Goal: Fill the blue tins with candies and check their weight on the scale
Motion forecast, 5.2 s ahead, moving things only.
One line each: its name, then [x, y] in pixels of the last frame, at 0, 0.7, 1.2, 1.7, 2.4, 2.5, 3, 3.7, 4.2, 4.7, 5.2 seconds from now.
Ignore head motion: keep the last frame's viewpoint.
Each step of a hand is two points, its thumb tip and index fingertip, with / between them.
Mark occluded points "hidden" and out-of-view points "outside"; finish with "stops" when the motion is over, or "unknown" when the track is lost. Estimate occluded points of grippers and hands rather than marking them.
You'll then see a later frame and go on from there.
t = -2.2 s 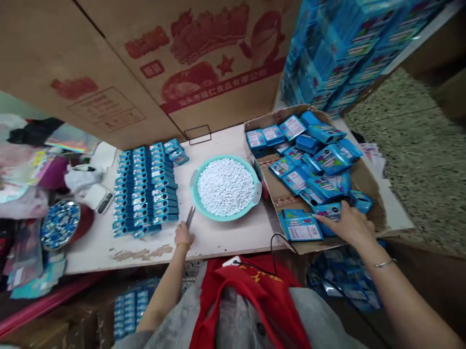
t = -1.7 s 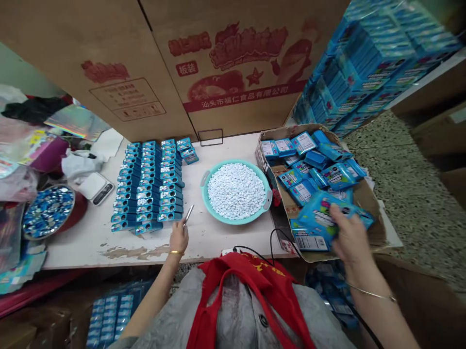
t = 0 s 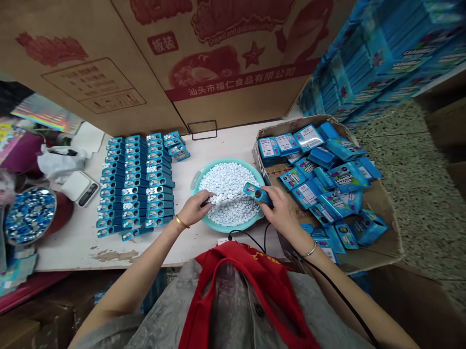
metal scoop: [222, 200] [233, 195] [209, 200] [220, 199] [237, 194] [231, 195] [217, 198] [226, 196] stops
blue candy tin: [257, 194] [238, 195] [261, 192] [263, 193] [240, 197] [239, 196] [261, 192] [253, 192] [238, 196] [258, 192] [258, 192]
left hand: [214, 204]/[216, 199] [221, 196]/[226, 199] [203, 206]/[205, 204] [215, 205]/[214, 203] [220, 192]/[236, 183] [222, 193]/[238, 183] [214, 203]/[216, 201] [215, 200]/[218, 193] [225, 197]/[224, 203] [216, 202]/[219, 200] [215, 204]/[218, 198]
right hand: [261, 201]/[258, 189] [248, 205]/[240, 192] [259, 198]/[261, 186] [260, 198]/[261, 187] [248, 203]/[241, 191] [248, 203]/[241, 190] [262, 198]/[261, 186] [259, 200]/[255, 186] [250, 204]/[243, 191] [261, 199]/[260, 187] [259, 198]/[260, 186]

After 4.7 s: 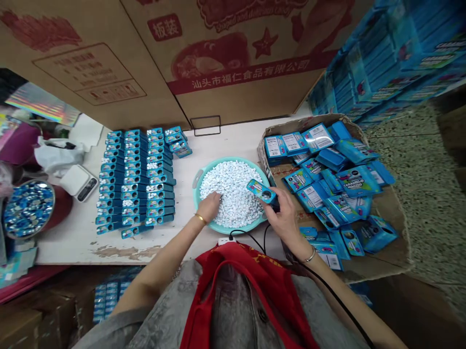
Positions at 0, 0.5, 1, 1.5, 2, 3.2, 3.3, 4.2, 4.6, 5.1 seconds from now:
metal scoop: [229, 198] [229, 197] [237, 198] [237, 196] [235, 188] [206, 202] [204, 214] [224, 201] [227, 199] [238, 201]
blue candy tin: [261, 192] [261, 191] [238, 194] [233, 195] [236, 200] [177, 153] stops
blue candy tin: [297, 180] [297, 180] [297, 180] [297, 180] [297, 180] [306, 172] [302, 174] [258, 199] [247, 197] [242, 200]
left hand: [218, 202]/[221, 200] [218, 205]/[220, 199] [223, 202]/[228, 199] [222, 200]/[221, 195] [224, 205]/[223, 190] [198, 207]/[201, 204] [199, 218]/[201, 216] [218, 207]/[220, 200] [214, 206]/[218, 199] [223, 204]/[226, 205]
right hand: [267, 202]/[266, 189] [265, 201]/[266, 189] [255, 208]/[248, 194] [253, 206]/[251, 193] [243, 205]/[240, 192] [296, 179]/[300, 172] unknown

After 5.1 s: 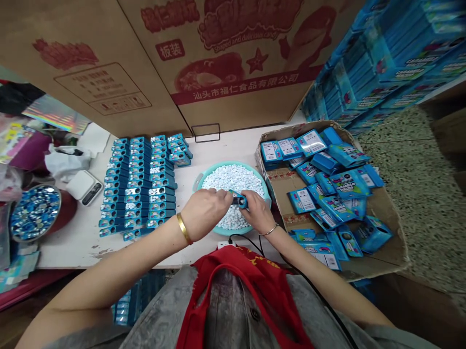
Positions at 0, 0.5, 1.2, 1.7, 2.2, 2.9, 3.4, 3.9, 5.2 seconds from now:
metal scoop: [234, 200] [218, 200] [224, 200] [236, 204] [231, 202] [226, 199] [236, 199] hidden [238, 194]
blue candy tin: [240, 201] [251, 192] [250, 196] [240, 204] [250, 197] [247, 196] [240, 199] [254, 196] [237, 204]
right hand: [243, 206]/[238, 196] [247, 194]/[256, 187] [249, 202]/[251, 192] [241, 208]/[238, 196] [247, 203]/[253, 193] [248, 203]/[249, 192] [241, 205]/[241, 194] [250, 202]/[258, 193] [233, 209]/[238, 196]

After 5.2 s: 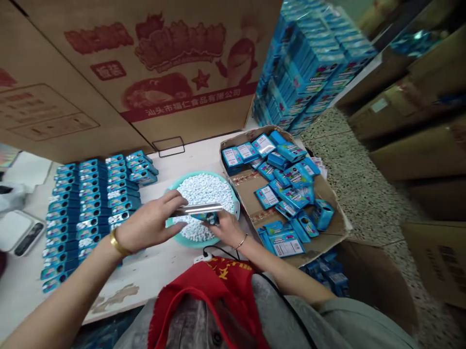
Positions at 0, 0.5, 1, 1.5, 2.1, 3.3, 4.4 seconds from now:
metal scoop: [200, 208] [158, 179] [143, 177] [173, 225] [198, 222] [196, 215] hidden
blue candy tin: [207, 217] [167, 183] [145, 182] [146, 186] stops
blue candy tin: [267, 197] [262, 196] [254, 191] [265, 188] [241, 244] [218, 209] [202, 209]
left hand: [185, 223]/[188, 212] [162, 190]/[158, 184] [144, 184]/[140, 181] [166, 231]/[169, 227] [196, 227]/[200, 221] [185, 225]/[189, 219] [195, 219]/[199, 214]
right hand: [203, 224]/[206, 209] [254, 190]/[265, 184] [248, 196]/[259, 180] [276, 182]/[273, 175] [245, 232]/[245, 229] [226, 217]/[221, 207] [206, 207]/[207, 201]

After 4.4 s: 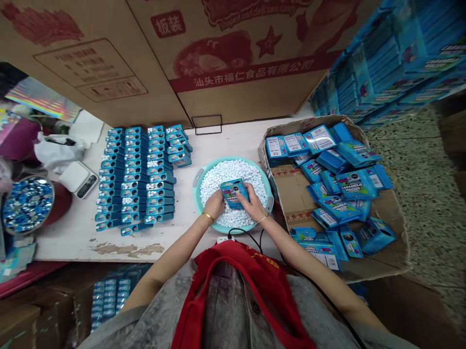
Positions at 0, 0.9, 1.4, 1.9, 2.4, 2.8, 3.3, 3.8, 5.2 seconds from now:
metal scoop: hidden [235, 198] [208, 196] [223, 200] [233, 199] [234, 191] [230, 193] [227, 195] [177, 155]
blue candy tin: [234, 193] [247, 196] [253, 191] [252, 186] [250, 195] [248, 197] [254, 189] [257, 190] [178, 163]
left hand: [222, 201]/[226, 196] [217, 204]/[226, 197] [201, 201]/[204, 200] [220, 206]/[223, 199] [219, 205]/[222, 200] [214, 196]/[217, 195] [222, 199]/[227, 193] [217, 203]/[220, 195] [175, 166]/[173, 162]
right hand: [240, 192]/[240, 186] [255, 206]/[252, 195] [255, 200]/[260, 190] [254, 197]/[261, 186] [256, 205]/[254, 193] [253, 205]/[252, 194] [256, 199]/[261, 189] [258, 200]/[263, 190] [263, 144]/[279, 134]

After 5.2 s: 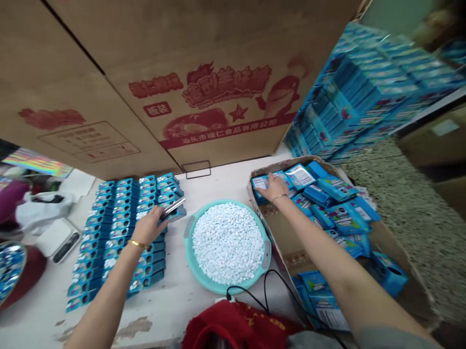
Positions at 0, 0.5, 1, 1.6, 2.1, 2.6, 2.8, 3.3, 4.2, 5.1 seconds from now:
metal scoop: [173, 207] [186, 215] [214, 263] [223, 252] [236, 260] [241, 262] [209, 247] [224, 246] [231, 258] [230, 253]
blue candy tin: [261, 184] [281, 202] [285, 257] [267, 262] [252, 249] [249, 251] [258, 248] [267, 246] [250, 254] [262, 245]
left hand: [170, 219]/[168, 214] [181, 226]/[181, 220] [211, 271]/[213, 269] [223, 258]/[225, 250] [222, 271]/[225, 260] [223, 265]/[228, 263] [201, 258]/[203, 254] [226, 252]/[227, 245] [213, 270]/[216, 266] [222, 265]/[223, 256]
right hand: [255, 187]/[268, 176] [270, 209]/[288, 190] [289, 258]/[275, 247] [268, 268]/[269, 253] [261, 262]/[255, 246] [259, 264]/[251, 247] [264, 261]/[261, 245] [268, 259]/[272, 244] [261, 266]/[254, 250] [267, 258]/[265, 243]

